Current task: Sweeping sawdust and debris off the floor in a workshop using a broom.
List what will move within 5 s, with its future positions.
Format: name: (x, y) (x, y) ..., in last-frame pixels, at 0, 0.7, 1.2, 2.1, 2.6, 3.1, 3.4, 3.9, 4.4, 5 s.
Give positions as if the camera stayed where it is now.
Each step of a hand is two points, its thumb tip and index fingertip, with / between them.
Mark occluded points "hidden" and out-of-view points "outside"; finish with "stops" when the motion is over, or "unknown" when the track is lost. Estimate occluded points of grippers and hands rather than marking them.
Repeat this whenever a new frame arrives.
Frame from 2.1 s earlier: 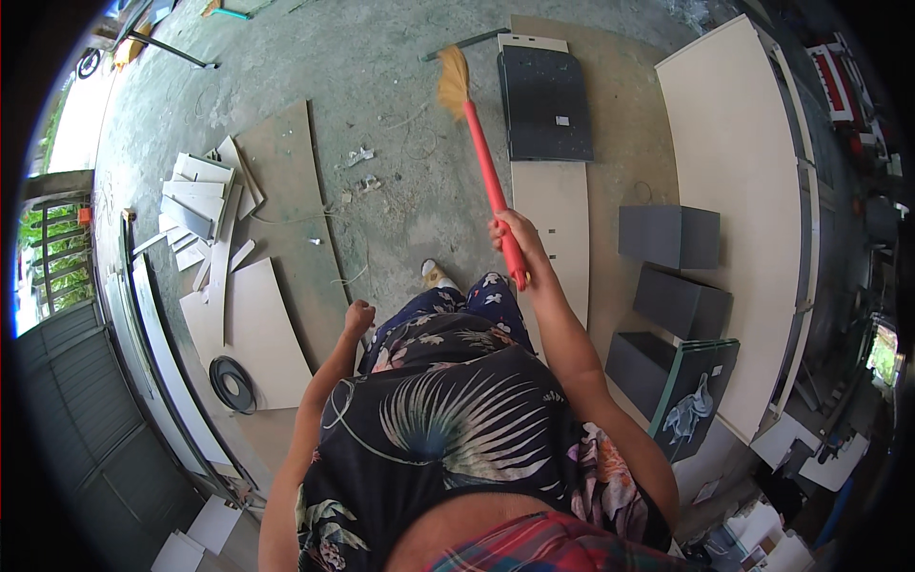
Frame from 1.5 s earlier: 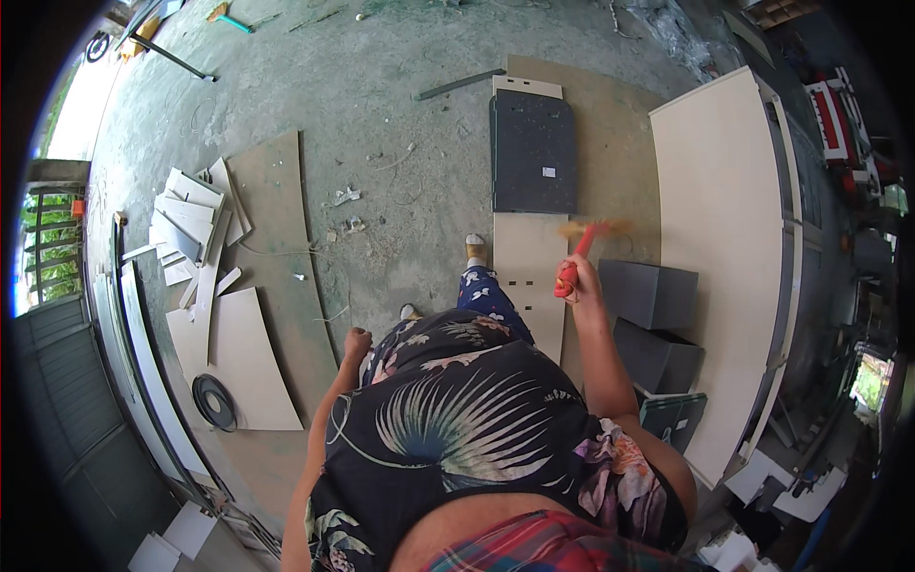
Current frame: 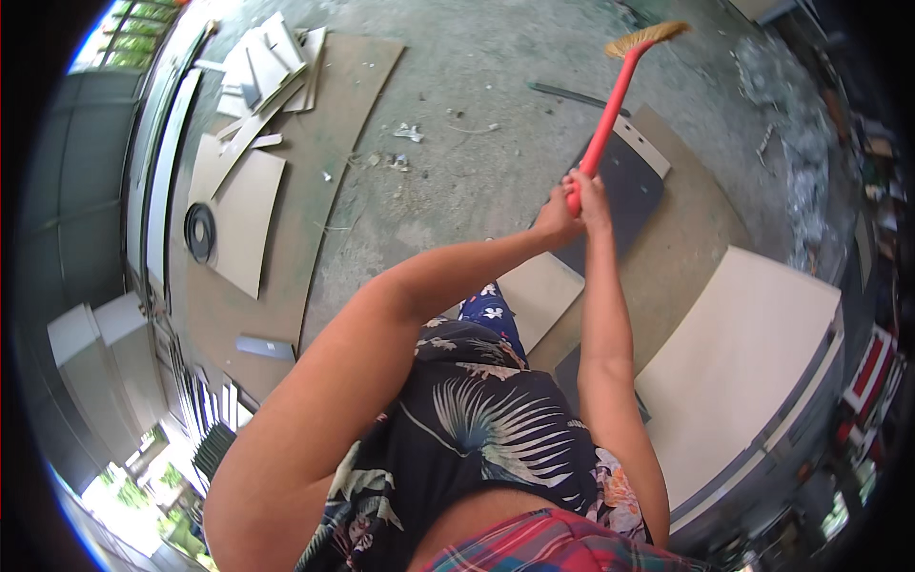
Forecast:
red-handled straw broom: (610, 112) (378, 266) (402, 206) (464, 220) (494, 139) (305, 238) (283, 316) (336, 199) (352, 211) (285, 212)
sawdust and small debris scraps: (399, 153) (399, 153) (394, 141) (414, 112) (442, 76) (442, 76) (442, 76) (439, 75) (473, 48) (473, 48)
thin beige edging strip: (322, 145) (322, 145) (322, 145) (322, 145) (322, 145) (322, 145) (322, 145) (330, 117) (357, 88) (357, 88)
left hand: (588, 223)/(562, 192) (439, 282)/(441, 287) (479, 294)/(478, 293) (564, 307)/(559, 306) (491, 245)/(490, 239) (366, 302)/(358, 296) (333, 329)/(333, 330) (360, 277)/(361, 274) (406, 243)/(404, 243) (344, 257)/(325, 256)
right hand: (575, 174)/(576, 177) (412, 286)/(419, 289) (446, 268)/(448, 258) (516, 281)/(517, 270) (485, 201)/(493, 202) (341, 286)/(344, 275) (321, 332)/(324, 328) (354, 241)/(362, 237) (382, 233)/(385, 232) (323, 247)/(327, 241)

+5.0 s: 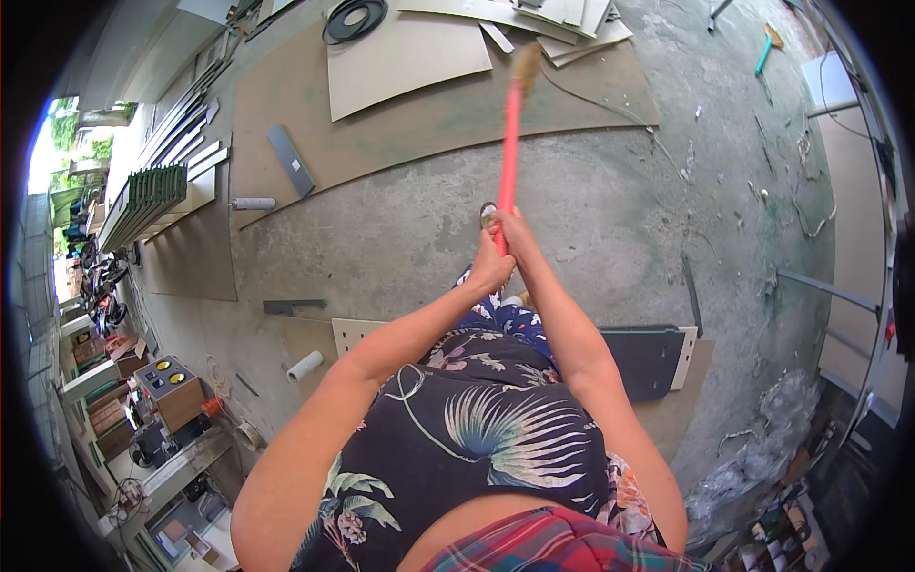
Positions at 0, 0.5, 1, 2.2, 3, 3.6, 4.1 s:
red-handled straw broom: (510, 150) (479, 119) (514, 96) (670, 171) (680, 222) (750, 205) (660, 102)
sawdust and small debris scraps: (689, 186) (689, 186) (689, 186) (689, 186) (689, 186) (746, 217) (728, 215)
thin beige edging strip: (608, 107) (608, 107) (608, 107) (613, 109) (637, 93) (642, 77) (642, 77)
left hand: (516, 253)/(497, 225) (513, 173)/(507, 174) (536, 181)/(509, 167) (702, 246)/(694, 244) (708, 310)/(701, 310) (732, 273)/(721, 259) (691, 203)/(671, 186)
right hand: (498, 212)/(504, 210) (486, 157)/(487, 166) (509, 152)/(511, 154) (667, 215)/(665, 221) (678, 269)/(676, 270) (714, 234)/(718, 238) (664, 161)/(663, 154)

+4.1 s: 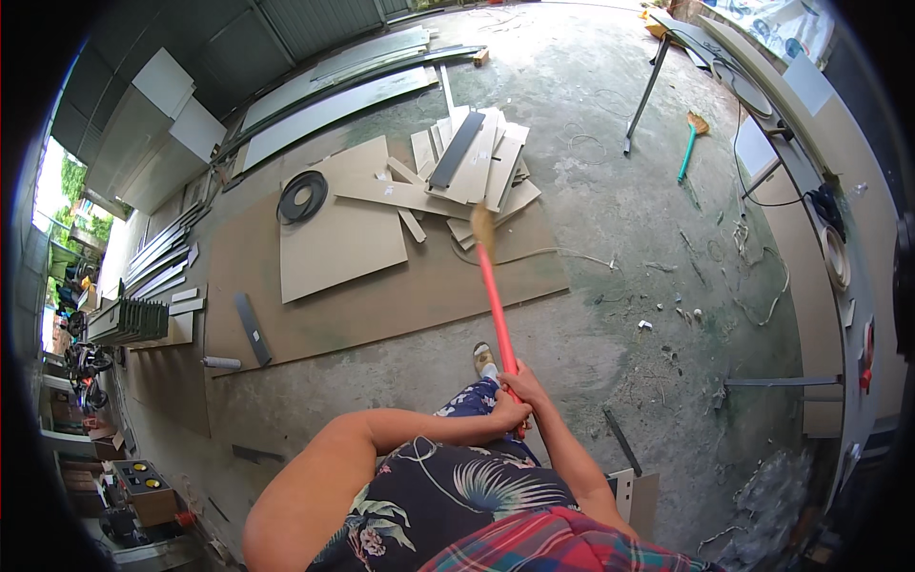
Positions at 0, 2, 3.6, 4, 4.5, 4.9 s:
red-handled straw broom: (497, 312) (615, 279) (624, 379) (636, 384) (535, 450) (647, 438)
left hand: (528, 407)/(513, 392) (639, 344)/(635, 341) (585, 382)/(581, 372) (567, 377)/(575, 358) (542, 443)/(544, 438) (593, 427)/(596, 413)
right hand: (499, 372)/(504, 363) (606, 326)/(607, 326) (587, 365)/(580, 363) (589, 364)/(585, 365) (542, 430)/(539, 425) (616, 420)/(611, 418)

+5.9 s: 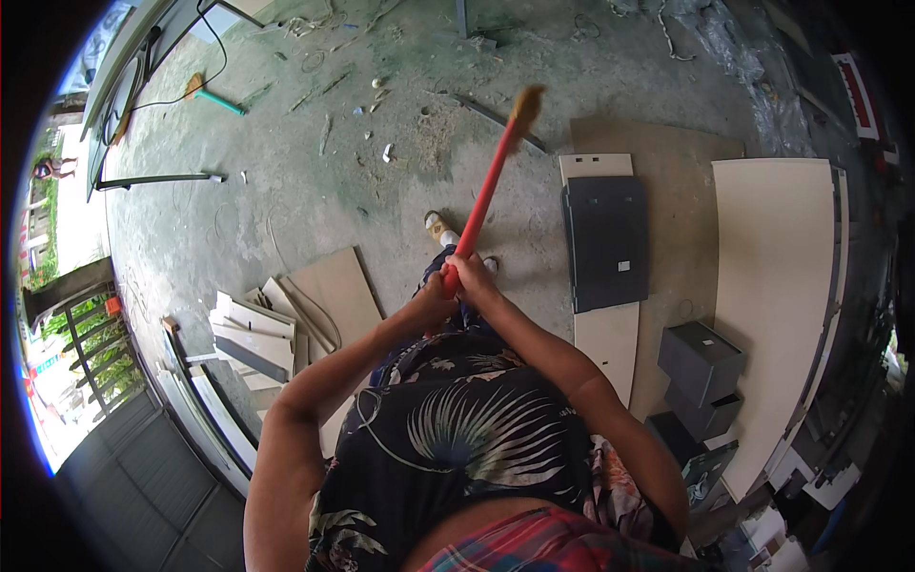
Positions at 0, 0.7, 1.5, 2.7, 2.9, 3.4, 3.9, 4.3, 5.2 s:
red-handled straw broom: (489, 189) (474, 88) (457, 82) (486, 68) (486, 75) (449, 62) (398, 59) (376, 102) (358, 83)
long narrow dark strip: (496, 119) (496, 119) (538, 106) (522, 38) stops
sawdust and small debris scraps: (422, 136) (422, 136) (422, 136) (422, 136) (422, 136) (422, 136) (398, 129) (378, 100) (371, 56)
left hand: (454, 302)/(442, 280) (472, 176)/(448, 158) (458, 147)/(455, 154) (489, 132)/(464, 130) (495, 113)/(486, 127) (477, 127)/(455, 131) (453, 98)/(421, 105) (490, 98)/(463, 116) (450, 47)/(444, 52)
right hand: (448, 259)/(448, 261) (460, 138)/(456, 146) (456, 118)/(453, 131) (475, 117)/(475, 124) (470, 104)/(470, 110) (454, 120)/(456, 123) (420, 98)/(426, 101) (439, 130)/(446, 129) (427, 84)/(420, 80)

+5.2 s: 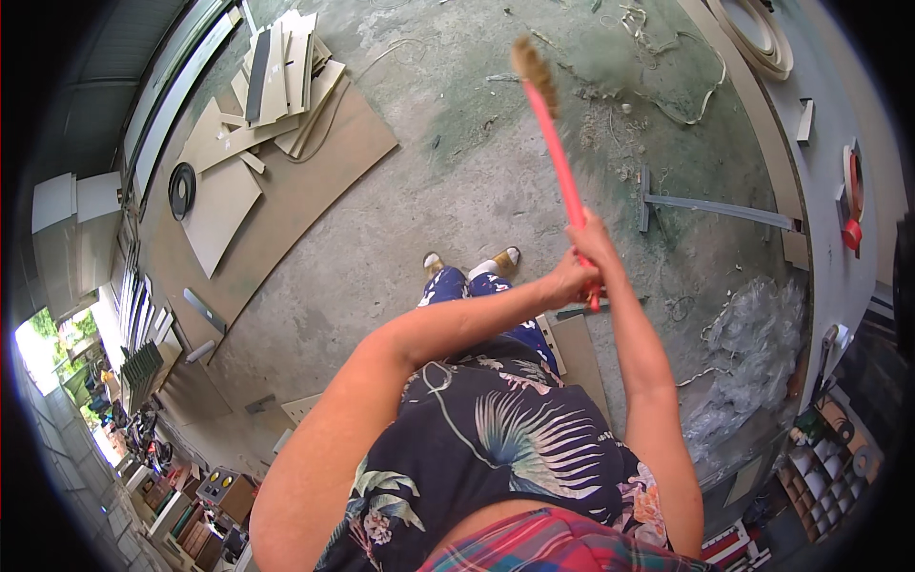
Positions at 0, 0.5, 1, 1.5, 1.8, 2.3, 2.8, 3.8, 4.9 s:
red-handled straw broom: (559, 160) (477, 169) (443, 113) (485, 61) (407, 62) (527, 5) (467, 20) outside outside
sawdust and small debris scraps: (608, 122) (602, 101) (602, 101) (574, 62) (556, 12) (595, 49) (610, 96) stops
left hand: (603, 276)/(601, 261) (547, 226)/(548, 227) (525, 203)/(520, 198) (512, 140)/(514, 138) (499, 108)/(493, 107) (541, 52)/(540, 54) (524, 59)/(512, 67) outside outside/(395, 6)
right hand: (570, 228)/(575, 217) (508, 210)/(510, 209) (479, 173)/(482, 166) (493, 120)/(499, 119) (452, 108)/(452, 103) (521, 51)/(528, 50) (485, 55)/(487, 57) (399, 2)/(404, 5) (403, 0)/(406, 2)

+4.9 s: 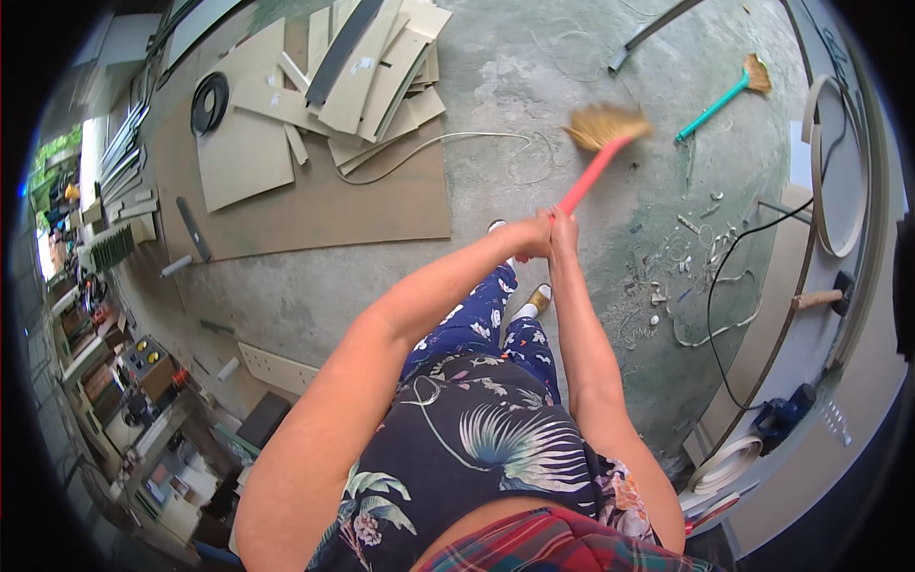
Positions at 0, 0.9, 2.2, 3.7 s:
red-handled straw broom: (586, 179) (490, 230) (616, 434) (647, 369)
left hand: (547, 248)/(536, 218) (533, 319)/(527, 314) (565, 446)/(562, 436) (579, 408)/(583, 380)
right hand: (549, 205)/(550, 206) (504, 285)/(505, 284) (580, 417)/(578, 418) (603, 373)/(604, 370)

